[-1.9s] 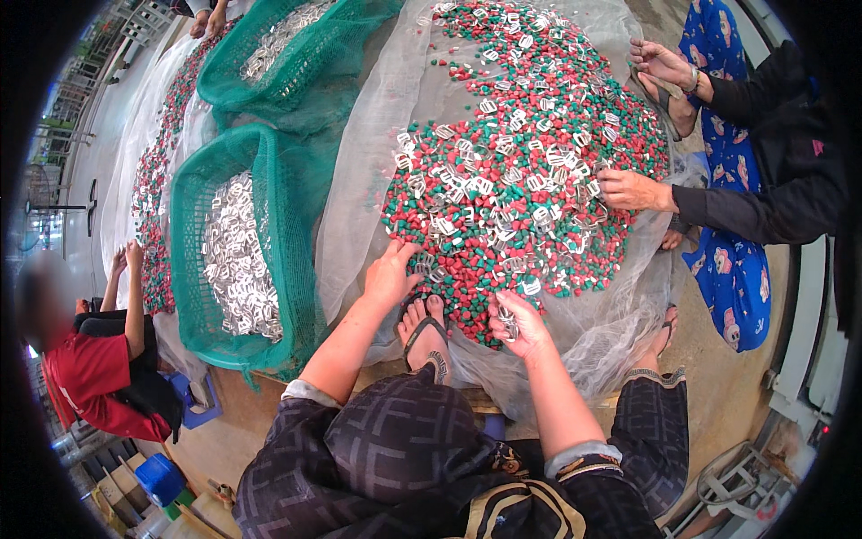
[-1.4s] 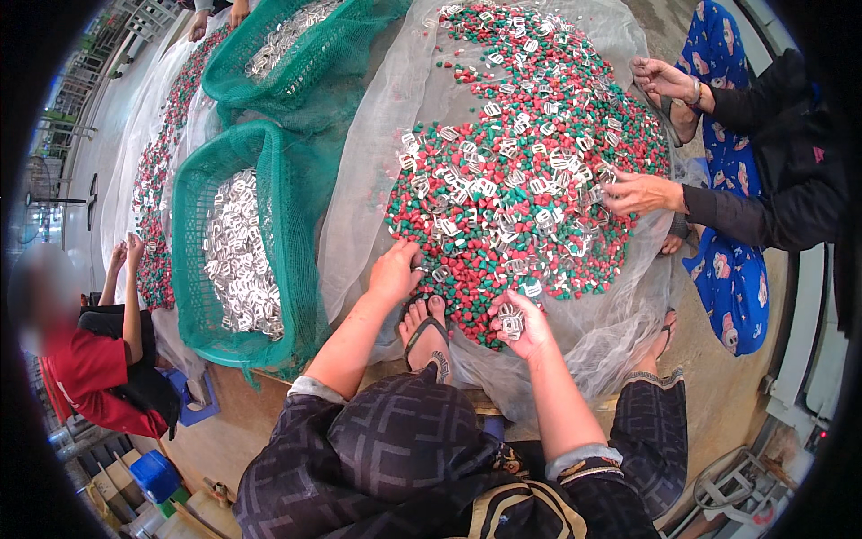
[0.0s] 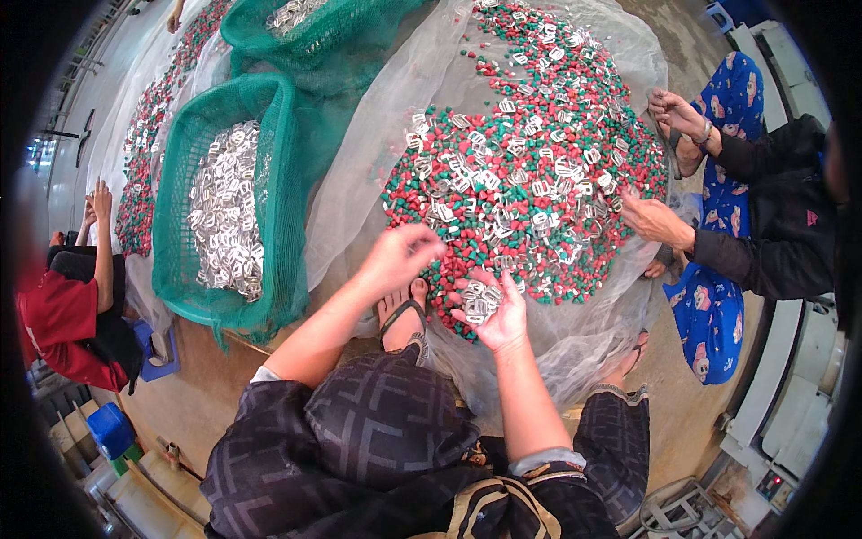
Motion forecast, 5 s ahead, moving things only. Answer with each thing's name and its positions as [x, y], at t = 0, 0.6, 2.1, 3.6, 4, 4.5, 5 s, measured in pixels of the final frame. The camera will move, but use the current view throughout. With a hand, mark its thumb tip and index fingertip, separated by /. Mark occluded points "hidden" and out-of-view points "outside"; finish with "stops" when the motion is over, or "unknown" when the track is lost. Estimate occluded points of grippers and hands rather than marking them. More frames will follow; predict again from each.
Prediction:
bunch of silver metal buckles: [480, 302] [497, 300] [509, 299] [501, 272] [404, 230] hidden hidden
left hand: [439, 249]/[438, 246] [225, 186]/[215, 178] [395, 256]/[398, 233] [508, 239]/[535, 251] [390, 190]/[423, 187] [319, 177]/[313, 160] [491, 283]/[510, 274]
right hand: [508, 270]/[473, 272] [506, 267]/[495, 277] [520, 267]/[511, 276] [490, 272]/[501, 254] [548, 259]/[542, 246] [552, 274]/[551, 273] [502, 302]/[513, 288]

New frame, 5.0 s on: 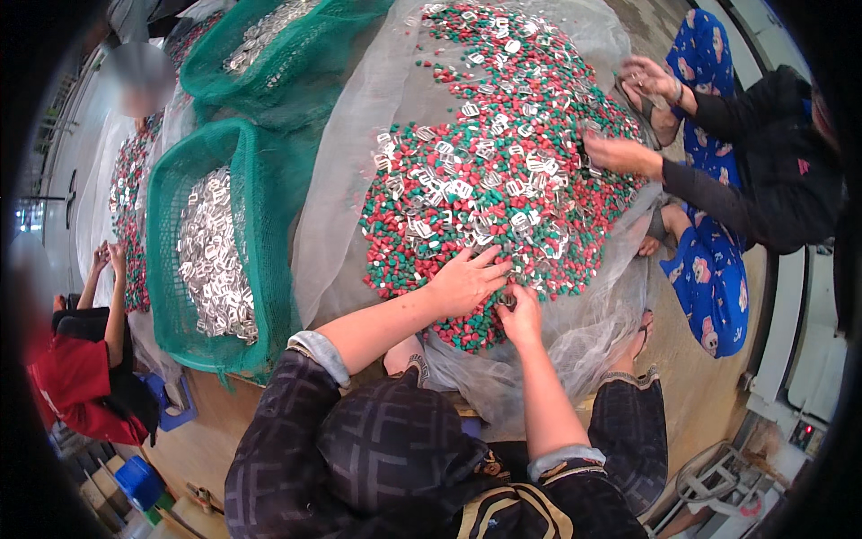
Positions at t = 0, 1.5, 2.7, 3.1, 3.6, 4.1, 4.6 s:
bunch of silver metal buckles: hidden [504, 301] hidden hidden [462, 273] [471, 282] [472, 264]
left hand: [483, 290]/[501, 278] [431, 289]/[426, 280] [431, 255]/[440, 245] [450, 306]/[451, 288] [459, 280]/[458, 278] [455, 281]/[459, 275] [452, 269]/[456, 259]
right hand: [499, 306]/[508, 291] [517, 291]/[509, 287] [508, 292]/[506, 290] [486, 293]/[489, 288] [476, 283]/[468, 276] [481, 273]/[476, 269] [489, 259]/[485, 255]

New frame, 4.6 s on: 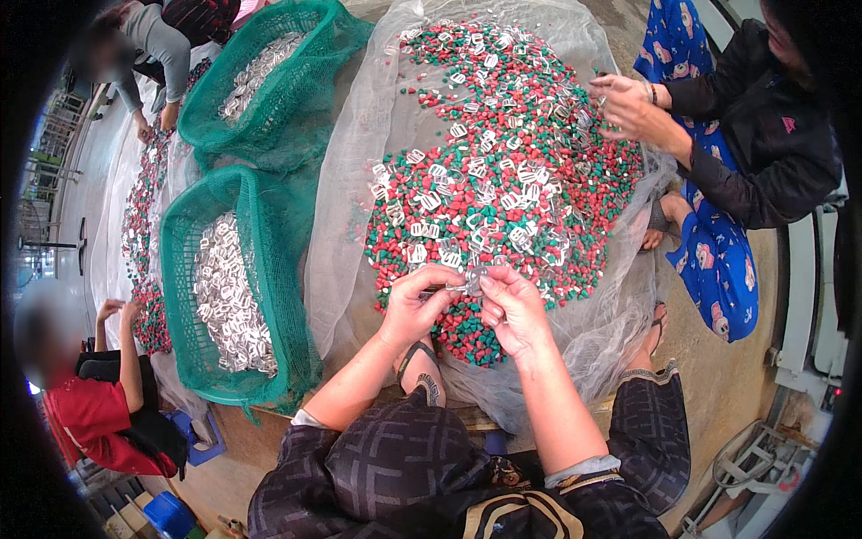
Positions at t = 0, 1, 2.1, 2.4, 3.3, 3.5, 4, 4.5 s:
bunch of silver metal buckles: [471, 283] [483, 275] [514, 306] [484, 320] [490, 320] [486, 317] [494, 328] [495, 342]
left hand: [453, 291]/[455, 281] [448, 287]/[452, 273] [450, 287]/[452, 273] [452, 290]/[458, 275] [457, 323]/[473, 311] [463, 318]/[469, 302] [452, 324]/[462, 314] [480, 334]/[486, 319]
right hand: [486, 277]/[483, 273] [492, 266]/[496, 268] [510, 267]/[498, 277] [478, 287]/[468, 296] [485, 307]/[484, 315] [480, 299]/[482, 310] [486, 311]/[487, 320] [496, 317]/[480, 324]

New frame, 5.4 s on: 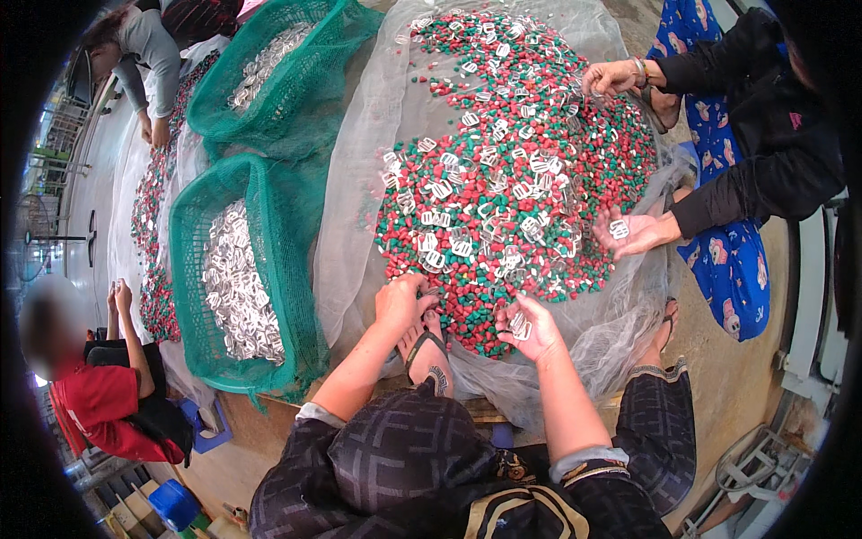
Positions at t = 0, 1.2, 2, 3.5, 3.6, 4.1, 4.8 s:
bunch of silver metal buckles: [520, 326] [513, 309] [529, 315] [508, 323] [516, 320] [514, 327] [524, 312]
small bunch of silver metal buckles: hidden [468, 291] [432, 254] hidden hidden [414, 249] [395, 278]
left hand: [433, 300]/[422, 287] [488, 305]/[483, 296] [439, 257]/[442, 249] [456, 266]/[446, 248] [458, 263]/[448, 250] [438, 257]/[438, 248] [393, 264]/[399, 262]
right hand: [520, 295]/[508, 309] [497, 311]/[499, 307] [520, 290]/[518, 291] [510, 294]/[501, 301] [515, 292]/[508, 298] [511, 298]/[505, 300] [525, 291]/[514, 284]

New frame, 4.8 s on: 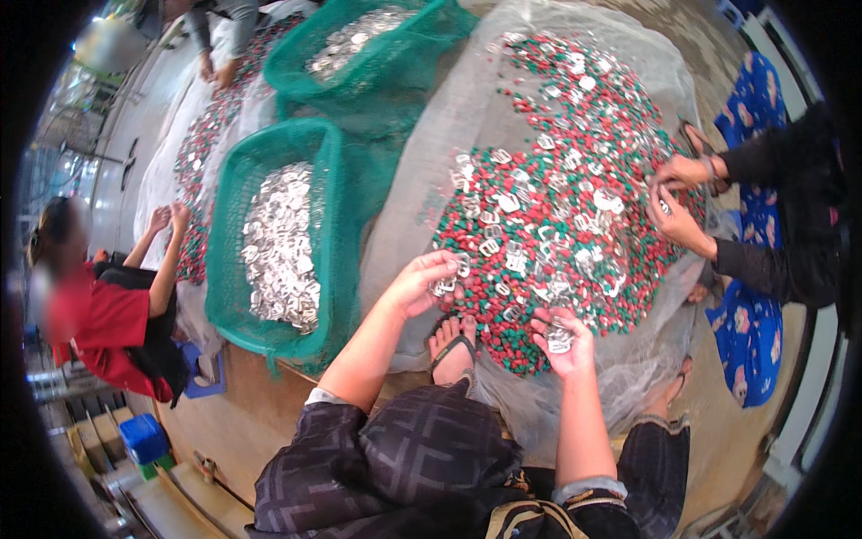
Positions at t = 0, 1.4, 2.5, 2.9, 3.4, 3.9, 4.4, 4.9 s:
bunch of silver metal buckles: hidden hidden [551, 306] [551, 306] [550, 310] [559, 311] [555, 307] [588, 325]
left hand: [451, 264]/[456, 263] [383, 95]/[402, 101] [520, 291]/[529, 281] [536, 280]/[533, 272] [536, 308]/[543, 295] [544, 305]/[549, 293] [536, 301]/[534, 289] [558, 304]/[553, 301]
right hand: [564, 319]/[554, 309] [586, 293]/[599, 285] [557, 321]/[570, 311] [566, 315]/[573, 311] [559, 314]/[565, 317] [568, 318]/[569, 314] [549, 308]/[553, 312] [589, 309]/[585, 310]

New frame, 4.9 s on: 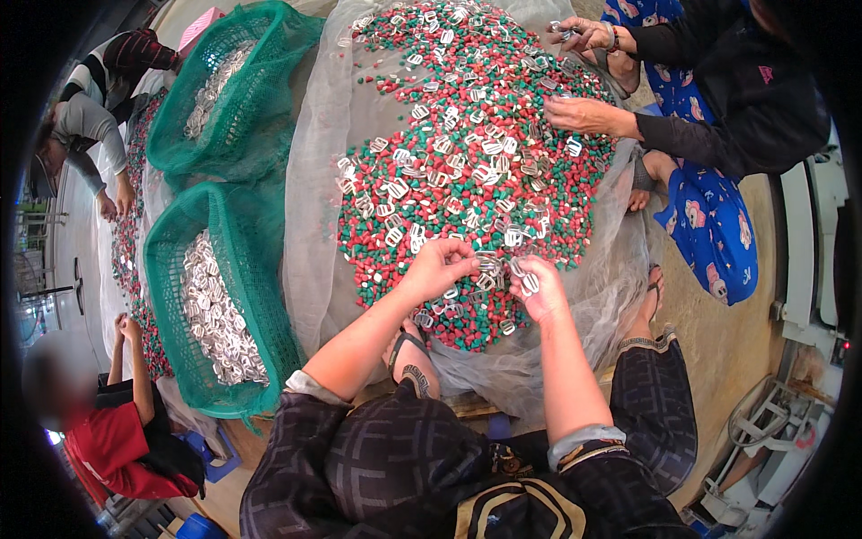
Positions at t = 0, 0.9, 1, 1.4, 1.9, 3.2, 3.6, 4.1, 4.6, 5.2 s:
bunch of silver metal buckles: [525, 276] [518, 288] [519, 298] [523, 333] hidden [532, 284] [522, 304] [511, 324] [475, 273] hidden
small bunch of silver metal buckles: hidden hidden [474, 274] [476, 280] hidden [493, 276] [458, 257] [450, 265] [441, 273] hidden
left hand: [481, 268]/[476, 267] [475, 281]/[474, 270] [484, 287]/[481, 278] [481, 287]/[480, 281] [488, 281]/[497, 267] [488, 281]/[493, 266] [471, 269]/[471, 257] [485, 273]/[485, 267] [443, 262]/[447, 260] [423, 271]/[415, 264]
right hand: [519, 260]/[515, 262] [502, 296]/[513, 291] [505, 302]/[517, 298] [520, 346]/[534, 324] [538, 309]/[539, 299] [542, 274]/[537, 271] [525, 297]/[524, 293] [509, 328]/[514, 323] [480, 272]/[479, 275] [467, 282]/[471, 275]

